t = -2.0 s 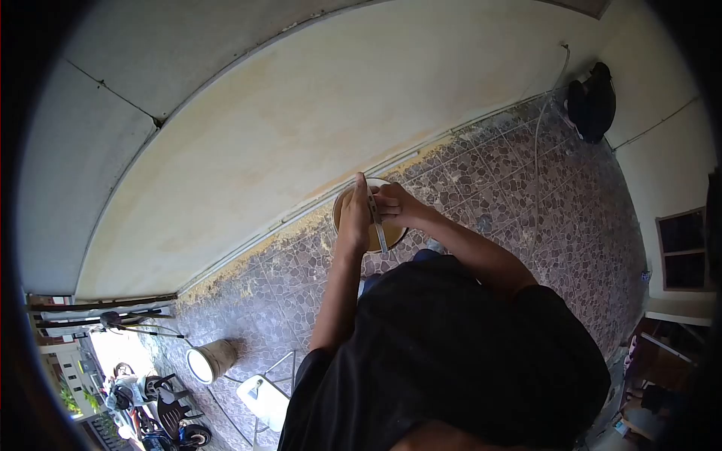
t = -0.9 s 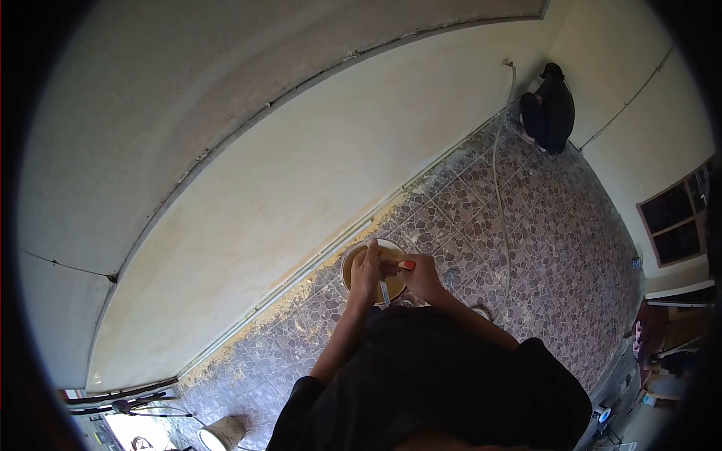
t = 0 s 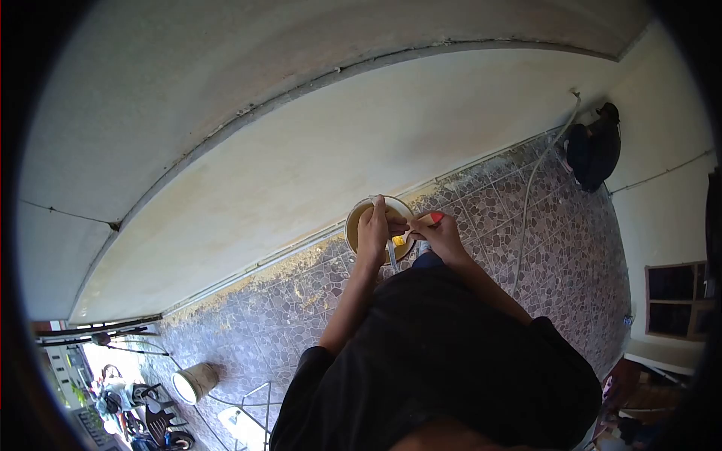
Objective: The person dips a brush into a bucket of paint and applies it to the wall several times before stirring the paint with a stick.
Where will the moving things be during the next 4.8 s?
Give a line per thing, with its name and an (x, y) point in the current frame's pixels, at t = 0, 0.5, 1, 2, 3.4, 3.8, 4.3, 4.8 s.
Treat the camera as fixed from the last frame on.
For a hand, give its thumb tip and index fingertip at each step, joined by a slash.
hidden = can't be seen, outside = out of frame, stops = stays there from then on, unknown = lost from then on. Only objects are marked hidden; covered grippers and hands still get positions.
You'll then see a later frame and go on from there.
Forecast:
small bucket of yellow paint: (380, 230) (386, 211) (372, 230) (280, 264) (230, 267) (236, 262) (241, 262) (240, 271)
paintbrush with red-tipped wooden handle: (405, 236) (410, 217) (392, 224) (291, 204) (300, 157) (234, 169) (280, 137) (312, 131)
left hand: (379, 195)/(392, 209) (367, 189)/(381, 197) (345, 207)/(365, 211) (250, 250)/(272, 250) (209, 249)/(228, 251) (213, 242)/(235, 246) (216, 247)/(237, 251) (215, 254)/(236, 257)
right hand: (415, 222)/(414, 224) (436, 210)/(431, 211) (422, 223)/(410, 216) (307, 214)/(308, 229) (301, 171)/(306, 164) (242, 177)/(247, 171) (272, 161)/(275, 152) (318, 145)/(321, 136)

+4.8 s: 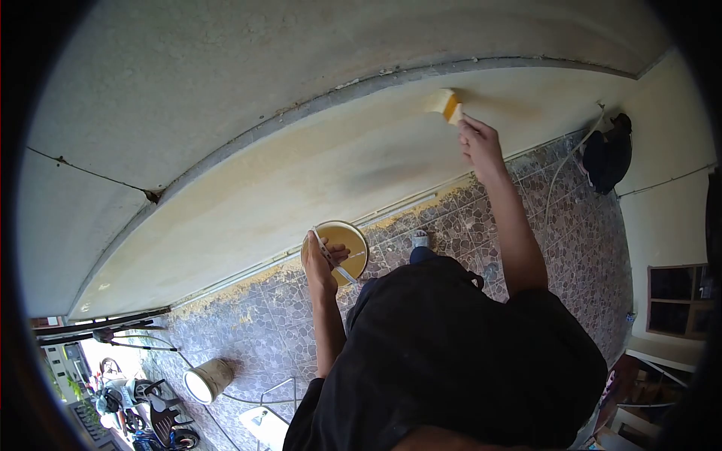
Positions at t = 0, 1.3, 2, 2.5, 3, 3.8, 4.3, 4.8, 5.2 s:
small bucket of yellow paint: (336, 254) (335, 256) (325, 270) (314, 274) (331, 262) (385, 229) (389, 226) stops
paintbrush with red-tipped wooden handle: (451, 109) (295, 162) (256, 181) (446, 113) (370, 137) (508, 111) (492, 118) (493, 112) (460, 96)
left hand: (307, 233)/(326, 238) (307, 235)/(325, 240) (292, 253)/(312, 255) (282, 263)/(302, 263) (301, 246)/(318, 249) (354, 208)/(369, 218) (364, 200)/(376, 211) stops
right hand: (462, 124)/(457, 116) (318, 183)/(312, 167) (279, 200)/(275, 188) (439, 129)/(435, 119) (384, 158)/(378, 144) (509, 124)/(505, 117) (499, 133)/(491, 128) (496, 132)/(492, 123) (478, 116)/(473, 114)

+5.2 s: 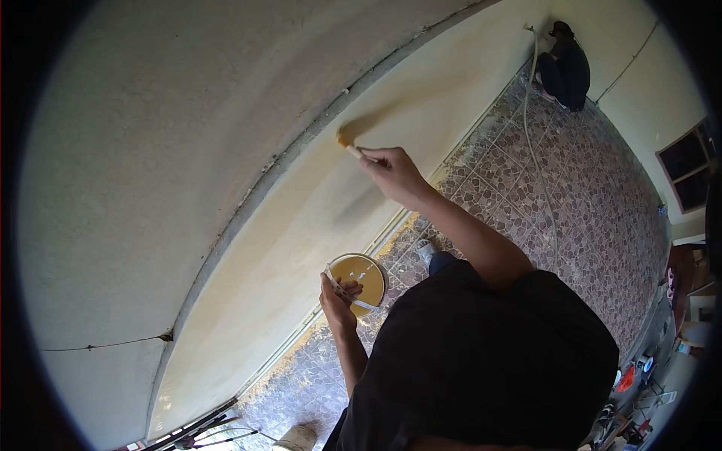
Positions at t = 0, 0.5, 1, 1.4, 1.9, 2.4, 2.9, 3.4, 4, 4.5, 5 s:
small bucket of yellow paint: (354, 285) (355, 288) (357, 291) (354, 295) (351, 298) (345, 314) stops
paintbrush with red-tipped wooden handle: (346, 142) (342, 141) (334, 147) (354, 116) (325, 152) (348, 128) (353, 147) (306, 231) (305, 203) (321, 165) (362, 121)
left hand: (320, 277)/(341, 276) (320, 279)/(341, 278) (321, 283)/(342, 282) (318, 291)/(339, 288) (316, 296)/(337, 293) (311, 308)/(331, 303) stops
right hand: (372, 153)/(372, 148) (365, 153)/(362, 140) (356, 160)/(353, 148) (356, 139)/(354, 128) (349, 163)/(345, 160) (375, 139)/(372, 129) (382, 154)/(378, 142) (332, 222)/(326, 210) (337, 198)/(330, 190) (350, 166)/(344, 155) (390, 129)/(382, 118)

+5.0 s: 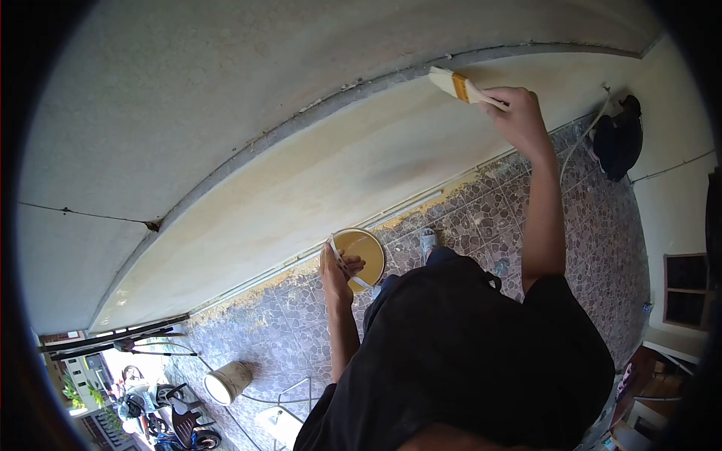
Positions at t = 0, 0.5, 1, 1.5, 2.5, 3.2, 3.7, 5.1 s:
small bucket of yellow paint: (353, 260) (349, 265) (342, 269) (343, 266) (338, 272) (346, 269) (362, 259) (368, 262)
paintbrush with red-tipped wooden handle: (461, 88) (355, 132) (383, 117) (408, 110) (422, 115) (377, 137) (515, 88) (420, 96)
left hand: (323, 245)/(343, 249) (318, 251)/(337, 254) (314, 254)/(333, 257) (313, 252)/(332, 255) (307, 261)/(328, 262) (319, 253)/(338, 256) (330, 241)/(347, 247) (337, 246)/(354, 251)
right hand: (484, 106)/(480, 94) (383, 143)/(381, 136) (410, 134)/(409, 125) (431, 131)/(428, 126) (440, 137)/(440, 125) (402, 155)/(403, 145) (509, 103)/(510, 94) (414, 117)/(414, 104)

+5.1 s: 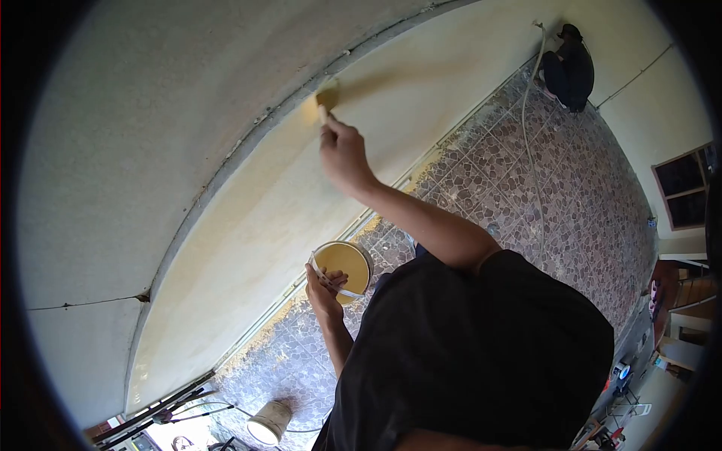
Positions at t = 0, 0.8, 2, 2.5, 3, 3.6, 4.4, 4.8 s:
small bucket of yellow paint: (340, 273) (350, 255) (391, 181) (388, 180) (385, 191) (393, 203) (385, 230) (403, 219)
paintbrush with red-tipped wooden handle: (325, 103) (394, 104) (405, 93) (444, 41) (471, 36) (434, 38) (425, 199) hidden
left hand: (304, 267)/(324, 266) (314, 243)/(335, 246) (360, 167)/(375, 178) (357, 166)/(373, 177) (355, 173)/(371, 184) (363, 185)/(378, 195) (359, 203)/(380, 211) (372, 190)/(399, 199)
right hand: (324, 125)/(323, 113) (403, 122)/(396, 119) (428, 103)/(414, 109) (439, 61)/(446, 49) (465, 53)/(461, 52) (436, 54)/(430, 63) (447, 196)/(450, 189) (412, 209)/(410, 207)

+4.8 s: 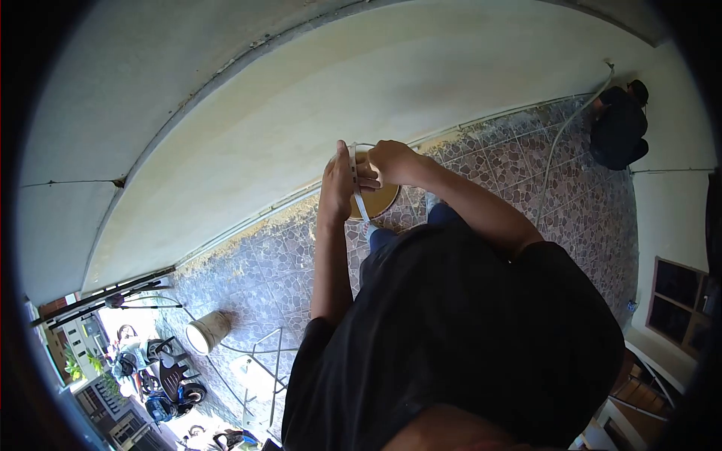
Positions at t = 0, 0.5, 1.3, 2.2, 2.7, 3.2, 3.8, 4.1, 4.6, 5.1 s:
small bucket of yellow paint: (363, 182) (422, 160) (439, 172) (436, 187) (442, 190) (449, 194) (444, 200) (440, 203) (431, 210) (420, 218)
left hand: (342, 142)/(370, 161) (399, 128)/(419, 146) (422, 135)/(437, 150) (417, 156)/(433, 164) (421, 165)/(429, 169) (429, 167)/(437, 172) (435, 172)/(438, 176) (431, 175)/(434, 178) (415, 182)/(428, 184) (402, 189)/(415, 190)
right hand: (385, 175)/(384, 173) (395, 159)/(390, 169) (419, 168)/(420, 175) (425, 186)/(415, 180) (443, 187)/(450, 188) (460, 190)/(460, 191) (459, 191)/(459, 192) (457, 197)/(460, 198) (449, 174)/(454, 180) (450, 176)/(452, 185)

